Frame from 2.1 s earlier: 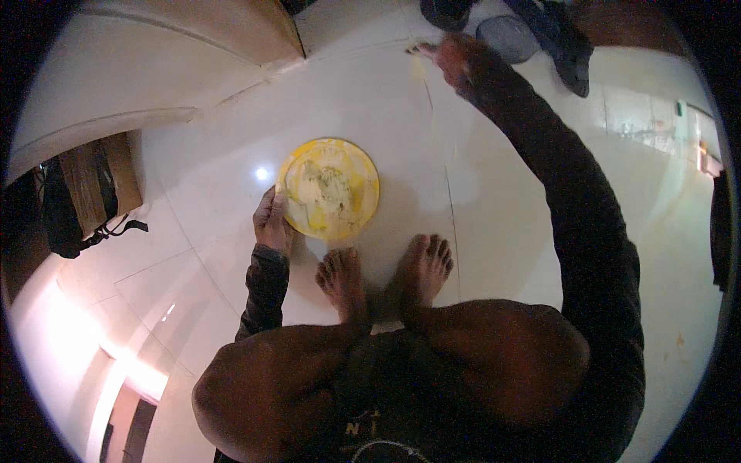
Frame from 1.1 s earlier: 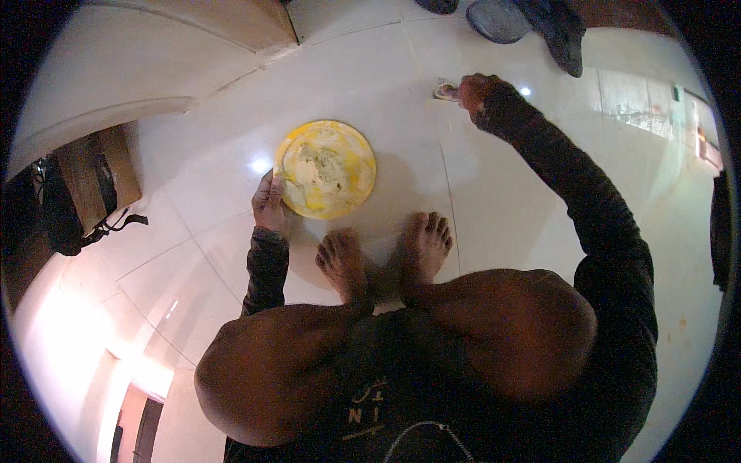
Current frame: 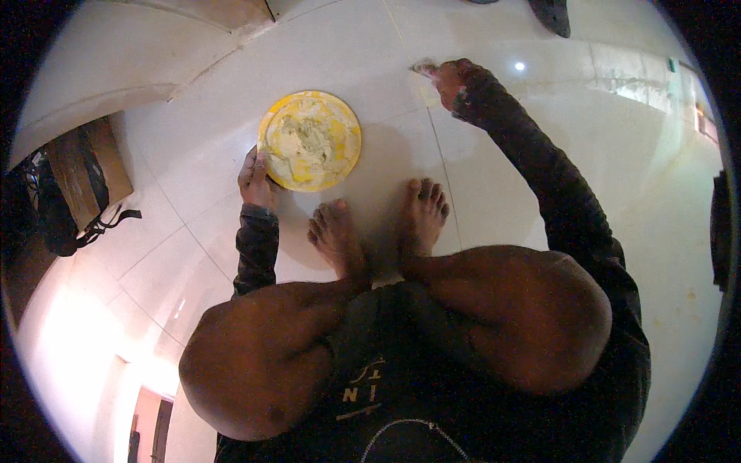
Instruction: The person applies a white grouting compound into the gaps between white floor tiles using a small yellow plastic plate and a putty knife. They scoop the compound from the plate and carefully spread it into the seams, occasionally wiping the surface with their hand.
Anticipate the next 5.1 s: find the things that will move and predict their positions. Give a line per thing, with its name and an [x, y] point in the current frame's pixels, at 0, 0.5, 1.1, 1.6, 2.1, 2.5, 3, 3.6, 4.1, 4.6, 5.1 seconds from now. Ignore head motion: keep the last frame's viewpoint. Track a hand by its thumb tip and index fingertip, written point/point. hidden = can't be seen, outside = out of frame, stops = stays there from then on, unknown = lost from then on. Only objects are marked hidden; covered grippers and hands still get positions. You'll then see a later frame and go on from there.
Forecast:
putty knife with yellow handle: [431, 72] [445, 104] [415, 160] [394, 177] [384, 177] [382, 177] [384, 175] [385, 174] [385, 187] [515, 119] [493, 129]
left hand: [261, 155]/[266, 142] [257, 127]/[264, 117] [341, 158]/[352, 147] [346, 154]/[351, 151] [334, 150]/[337, 150] [333, 148]/[335, 140] [343, 153]/[344, 149] [355, 155]/[354, 154] [361, 161]/[360, 148] [299, 145]/[310, 140] [295, 141]/[306, 133]
right hand: [443, 92]/[439, 84] [453, 126]/[450, 121] [416, 161]/[402, 152] [412, 187]/[402, 171] [400, 206]/[393, 180] [397, 204]/[393, 191] [396, 200]/[390, 189] [392, 196]/[388, 191] [400, 180]/[400, 179] [509, 125]/[508, 128] [502, 127]/[505, 127]

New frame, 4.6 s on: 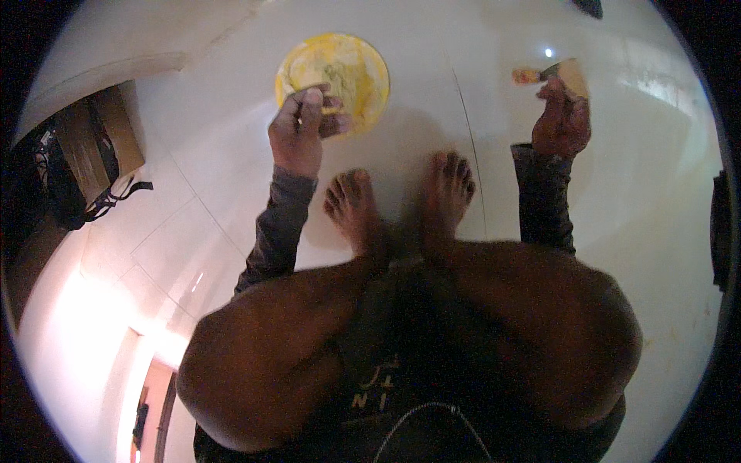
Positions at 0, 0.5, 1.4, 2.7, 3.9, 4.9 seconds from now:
yellow plastic plate of grout: [333, 82] [333, 82] [333, 82] [373, 88] [332, 54] [331, 60]
putty knife with yellow handle: [549, 74] [526, 83] [483, 97] [430, 96] [590, 72] [539, 62]
left hand: [311, 95]/[325, 93] [307, 90]/[320, 85] [281, 111]/[269, 102] [317, 85]/[338, 92] [277, 71]/[287, 61] [276, 78]/[288, 69]
right hand: [543, 80]/[542, 85] [536, 81]/[539, 82] [494, 96]/[488, 87] [439, 118]/[429, 91] [585, 80]/[588, 80] [545, 80]/[547, 73]

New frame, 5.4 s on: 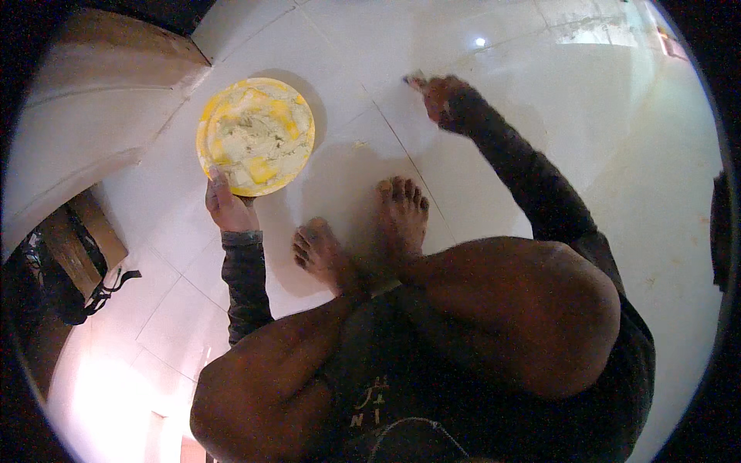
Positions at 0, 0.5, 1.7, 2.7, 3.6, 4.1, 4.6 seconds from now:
yellow plastic plate of grout: [256, 137] [258, 127] [272, 142] [259, 150] [263, 162] stops
putty knife with yellow handle: [419, 84] [407, 163] [270, 173] [370, 206] [365, 174] [375, 182] [362, 183]
left hand: [217, 173]/[221, 159] [217, 155]/[224, 137] [216, 144]/[249, 133] [216, 145]/[225, 130] [212, 162]/[216, 134] stops
right hand: [437, 101]/[420, 89] [411, 173]/[401, 159] [273, 213]/[276, 181] [360, 210]/[370, 201] [351, 185]/[364, 181] [357, 191]/[367, 188] [353, 185]/[364, 185]

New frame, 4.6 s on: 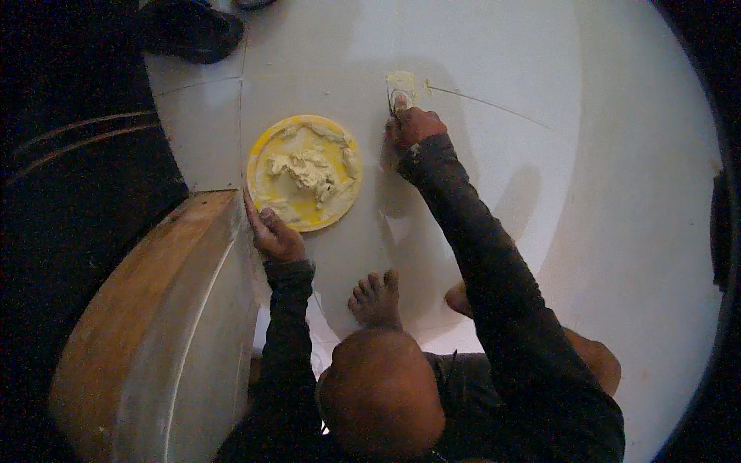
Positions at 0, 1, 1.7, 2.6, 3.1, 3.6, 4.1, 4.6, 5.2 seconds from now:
putty knife with yellow handle: [399, 105] [463, 111] [427, 103] [475, 118] [478, 95] [459, 97] [451, 85] [414, 144] [351, 182]
left hand: [264, 210]/[249, 191] [264, 207]/[247, 190] [262, 208]/[244, 189] [266, 208]/[247, 191] [268, 205]/[248, 190] [274, 201]/[252, 185] [266, 207]/[246, 189] [268, 198]/[267, 180] [280, 199]/[279, 177]
right hand: [394, 114]/[402, 107] [465, 119]/[465, 110] [432, 115]/[437, 107] [472, 119]/[476, 118] [473, 107]/[478, 104] [456, 111]/[457, 106] [448, 103]/[450, 97] [406, 163]/[400, 134] [357, 199]/[356, 179]

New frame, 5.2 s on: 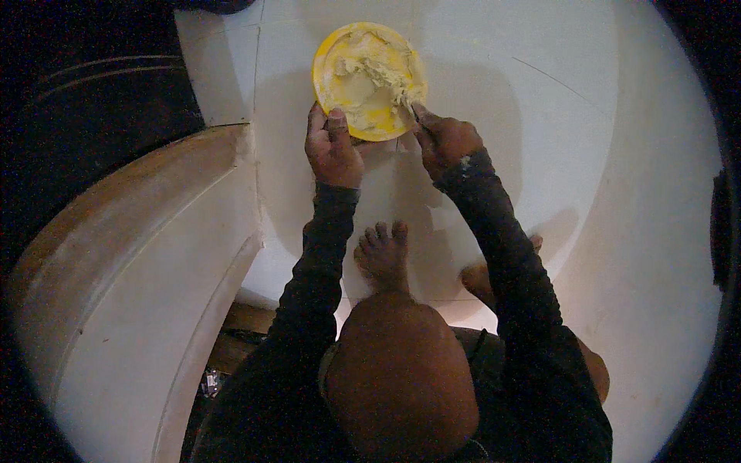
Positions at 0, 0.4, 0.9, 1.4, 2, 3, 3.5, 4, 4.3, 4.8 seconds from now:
yellow plastic plate of grout: [369, 81] [368, 81] [348, 85] [326, 94] stops
putty knife with yellow handle: [415, 113] [379, 117] [517, 91] [520, 69] [551, 101] [568, 116] [578, 115] [504, 99] [576, 122] [575, 126]
left hand: [335, 109]/[334, 93] [336, 104]/[336, 93] [301, 110]/[300, 103] [283, 123]/[265, 110] [286, 124]/[272, 114] [280, 123]/[263, 107] [280, 122]/[266, 110] [279, 123]/[265, 108] [280, 125]/[266, 114] [283, 124]/[270, 113]
right hand: [420, 131]/[419, 112] [386, 130]/[382, 114] [512, 99]/[508, 88] [522, 83]/[525, 79] [522, 99]/[520, 89] [562, 121]/[568, 116] [577, 120]/[577, 114] [508, 114]/[504, 104] [570, 124]/[571, 120] [575, 132]/[576, 126]

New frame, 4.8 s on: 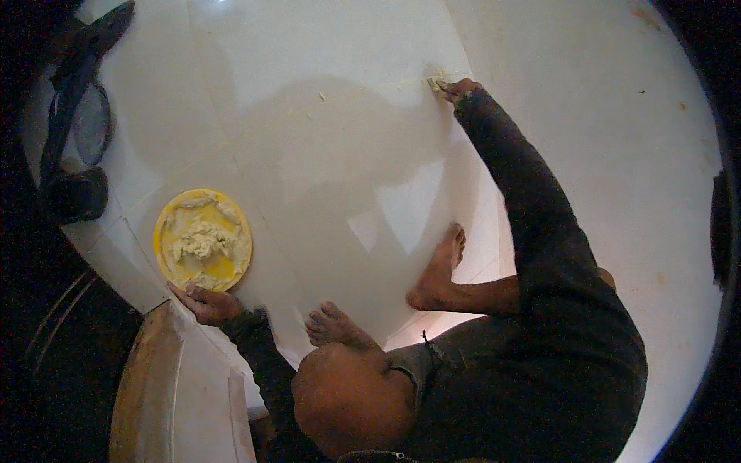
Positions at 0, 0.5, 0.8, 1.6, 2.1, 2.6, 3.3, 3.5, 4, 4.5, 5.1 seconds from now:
yellow plastic plate of grout: [203, 242] [203, 242] [203, 242] [203, 242] [203, 242] [203, 242] [200, 250] [200, 258] [197, 265] stops
putty knife with yellow handle: [441, 88] [457, 84] [461, 82] [393, 88] [327, 129] [315, 104] [347, 141] [392, 119] [436, 60] [447, 69] [460, 75]
left hand: [187, 290]/[173, 280] [184, 288]/[169, 286] [182, 291]/[167, 284] [184, 292]/[166, 285] [186, 292]/[168, 284] [187, 291]/[171, 285] [182, 296]/[181, 275] [191, 305]/[185, 290] [191, 314]/[187, 300] stops
right hand: [443, 95]/[441, 87] [454, 88]/[454, 86] [459, 87]/[459, 80] [395, 92]/[394, 86] [325, 144]/[322, 133] [322, 123]/[325, 120] [350, 152]/[339, 135] [400, 130]/[390, 116] [441, 65]/[436, 55] [448, 74]/[444, 64] [457, 80]/[453, 70]

